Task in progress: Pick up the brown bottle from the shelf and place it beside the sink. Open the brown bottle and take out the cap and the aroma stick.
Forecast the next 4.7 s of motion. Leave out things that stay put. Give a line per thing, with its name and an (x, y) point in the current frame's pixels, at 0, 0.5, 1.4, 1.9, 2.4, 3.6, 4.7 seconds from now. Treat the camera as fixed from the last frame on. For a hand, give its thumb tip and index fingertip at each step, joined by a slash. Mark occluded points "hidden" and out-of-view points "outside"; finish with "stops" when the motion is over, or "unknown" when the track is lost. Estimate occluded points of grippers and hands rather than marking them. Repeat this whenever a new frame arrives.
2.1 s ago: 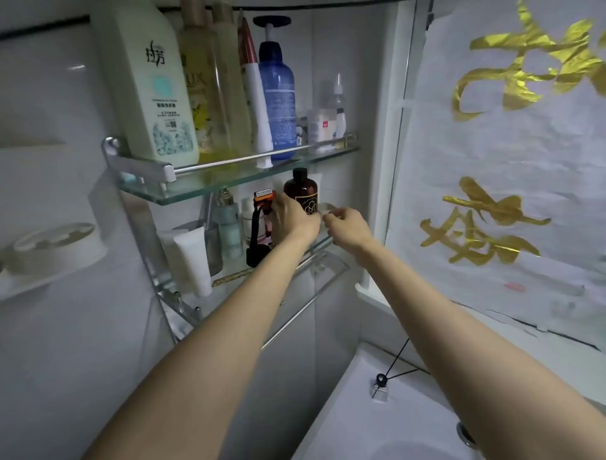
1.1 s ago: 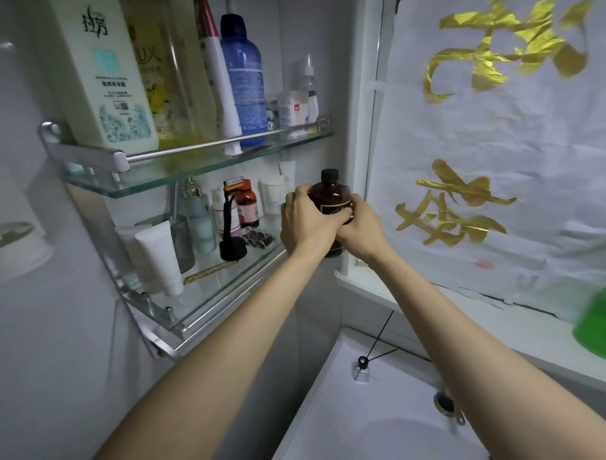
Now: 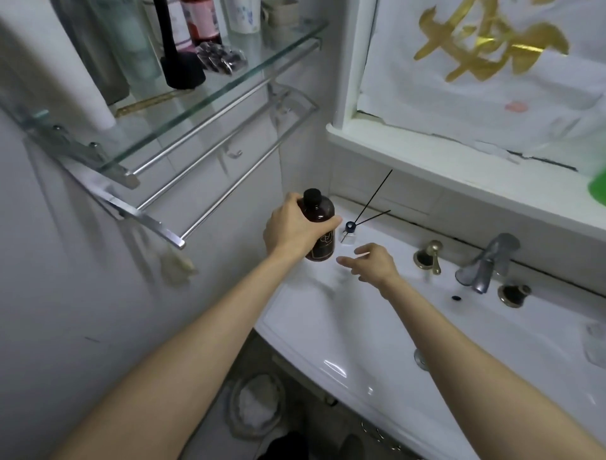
brown bottle: (317, 228) (307, 247) (303, 253) (304, 263) (294, 283) (288, 297) (278, 291)
black screw cap of the brown bottle: (312, 197) (302, 226) (298, 242) (299, 254) (288, 275) (285, 291) (275, 286)
small clear glass bottle: (348, 236) (348, 236) (347, 233) (333, 252) (325, 288) (310, 294) (310, 294)
black ring cap of the glass bottle: (350, 227) (350, 227) (349, 226) (336, 246) (327, 281) (309, 286) (309, 286)
thin black aroma sticks: (369, 203) (369, 203) (367, 205) (356, 223) (345, 258) (327, 266) (327, 266)
left hand: (342, 215)/(308, 205) (327, 243)/(298, 230) (319, 258)/(297, 240) (321, 270)/(298, 250) (310, 294)/(288, 271) (305, 306)/(282, 284) (288, 301)/(282, 288)
right hand: (334, 259)/(355, 255) (339, 244)/(365, 241) (340, 239)/(349, 229) (330, 258)/(336, 251) (323, 298)/(326, 283) (314, 315)/(334, 294) (277, 288)/(290, 290)

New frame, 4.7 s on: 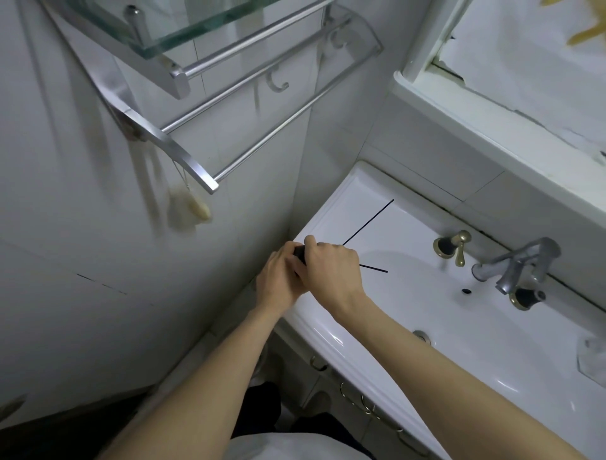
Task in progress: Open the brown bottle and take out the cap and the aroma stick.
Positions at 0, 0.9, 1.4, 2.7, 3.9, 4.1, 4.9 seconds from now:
black screw cap of the brown bottle: (300, 251) hidden hidden (338, 176) (360, 236) (356, 235) (363, 231)
left hand: (308, 269)/(302, 253) (316, 275)/(303, 257) (312, 266)/(300, 252) (325, 280)/(301, 251) (329, 278)/(305, 254) stops
right hand: (302, 254)/(316, 259) (301, 249)/(319, 248) (305, 243)/(316, 242) (328, 184)/(343, 177) (355, 242)/(355, 233) (351, 244)/(350, 233) (335, 261)/(342, 240)

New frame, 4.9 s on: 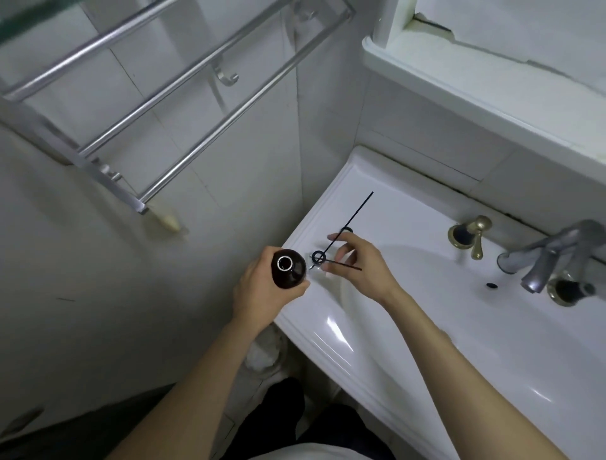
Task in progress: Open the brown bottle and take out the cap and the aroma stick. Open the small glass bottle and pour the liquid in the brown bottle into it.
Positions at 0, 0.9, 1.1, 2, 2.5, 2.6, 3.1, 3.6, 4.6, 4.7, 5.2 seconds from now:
small clear glass bottle: (318, 265) (318, 265) (318, 265) (318, 265) (318, 265) (318, 265) (318, 265) (318, 265) (331, 276) (333, 281) (317, 310)
black ring cap of the glass bottle: (318, 257) (318, 257) (318, 257) (318, 257) (318, 257) (318, 257) (318, 257) (318, 257) (333, 268) (335, 272) (322, 298)
thin black aroma sticks: (341, 242) (404, 201) (417, 204) (398, 225) (393, 229) (393, 229) (387, 224) stops
left hand: (312, 285)/(286, 257) (312, 286)/(288, 258) (312, 286)/(288, 258) (312, 287)/(287, 256) (311, 287)/(287, 256) (312, 287)/(288, 256) (311, 288)/(288, 257) (311, 287)/(287, 256) (315, 293)/(276, 245) (311, 296)/(267, 242) (330, 332)/(305, 299)
right hand: (320, 265)/(329, 241) (392, 205)/(389, 212) (405, 206)/(404, 211) (394, 226)/(395, 228) (396, 228)/(393, 231) (396, 229)/(393, 232) (393, 237)/(391, 236) (366, 231)/(366, 234) (325, 269)/(338, 263) (326, 273)/(342, 269) (308, 302)/(328, 295)

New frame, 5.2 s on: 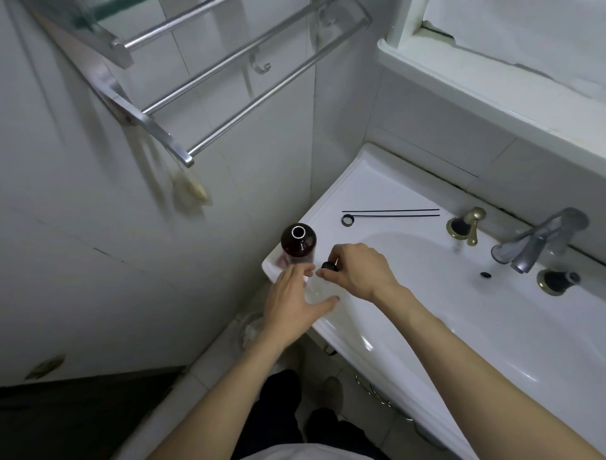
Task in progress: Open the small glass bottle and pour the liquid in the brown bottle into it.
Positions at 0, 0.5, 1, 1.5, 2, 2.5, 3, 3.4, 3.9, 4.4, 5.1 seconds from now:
brown bottle: (298, 246) (298, 246) (298, 246) (298, 246) (298, 246) (298, 246) (298, 246) (298, 246) (298, 243) (301, 239) (488, 238)
small clear glass bottle: (325, 277) (323, 282) (320, 278) (312, 281) (304, 284) (283, 270) (267, 269) (263, 266) (265, 254) (266, 238) (436, 208)
left hand: (336, 296)/(314, 269) (335, 292)/(327, 272) (333, 291)/(325, 267) (324, 293)/(317, 269) (315, 296)/(309, 274) (291, 283)/(286, 261) (275, 282)/(271, 259) (273, 280)/(267, 256) (277, 266)/(269, 243) (276, 252)/(269, 229) (440, 226)/(438, 198)
right hand: (318, 268)/(335, 265) (333, 278)/(324, 266) (337, 283)/(323, 251) (319, 294)/(323, 249) (336, 271)/(331, 255) (330, 273)/(330, 260) (328, 273)/(325, 266) (326, 281)/(328, 266) (284, 269)/(305, 231) (283, 255)/(301, 230) (455, 231)/(502, 211)

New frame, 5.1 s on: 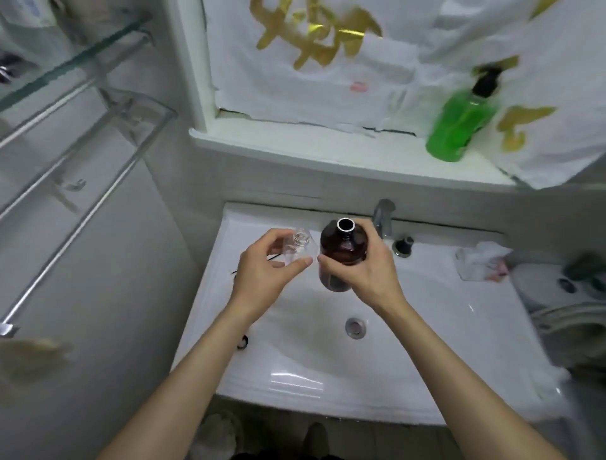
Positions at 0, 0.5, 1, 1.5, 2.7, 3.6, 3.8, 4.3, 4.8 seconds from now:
brown bottle: (342, 252) (443, 252) (447, 253) (446, 254) (458, 263) stops
small clear glass bottle: (297, 248) (396, 248) (401, 248) (397, 249) (408, 262) stops
left hand: (309, 258)/(297, 237) (403, 265)/(401, 239) (412, 265)/(409, 238) (409, 268)/(407, 241) (420, 282)/(415, 253) (418, 285)/(413, 256) (417, 284)/(413, 255) stops
right hand: (319, 259)/(341, 229) (418, 271)/(444, 236) (424, 273)/(445, 237) (426, 274)/(442, 237) (452, 286)/(459, 249) (455, 291)/(461, 255) (455, 291)/(462, 253) (456, 288)/(461, 251) (454, 285)/(459, 249)

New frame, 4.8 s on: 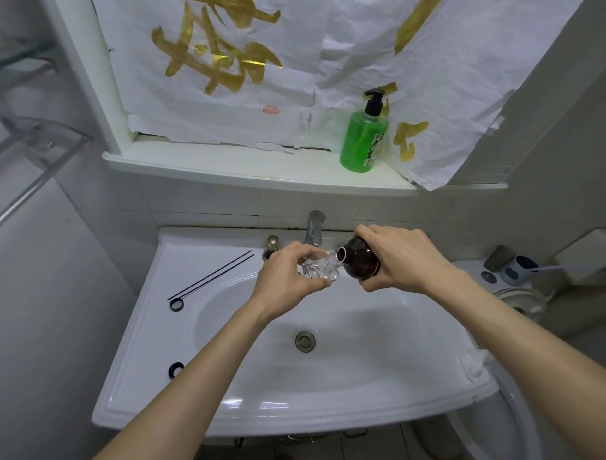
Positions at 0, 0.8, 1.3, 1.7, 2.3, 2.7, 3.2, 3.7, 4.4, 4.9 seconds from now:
brown bottle: (361, 259) (360, 258) (361, 256) (361, 256) (362, 253) (355, 246) (353, 233) (321, 255) (209, 294) (152, 322)
small clear glass bottle: (322, 267) (322, 267) (323, 266) (324, 264) (324, 261) (322, 254) (315, 234) (281, 247) (162, 289) (107, 333)
left hand: (332, 281)/(325, 254) (332, 280)/(326, 254) (333, 279)/(328, 252) (333, 278)/(327, 250) (334, 274)/(328, 248) (333, 266)/(324, 244) (325, 246)/(315, 227) (290, 259)/(281, 238) (177, 301)/(160, 280) (126, 344)/(106, 324)
right hand: (363, 280)/(363, 247) (365, 280)/(364, 245) (366, 278)/(365, 244) (366, 277)/(365, 243) (366, 274)/(365, 241) (356, 268)/(361, 236) (335, 245)/(349, 214) (306, 264)/(319, 235) (194, 312)/(207, 276) (133, 347)/(149, 305)

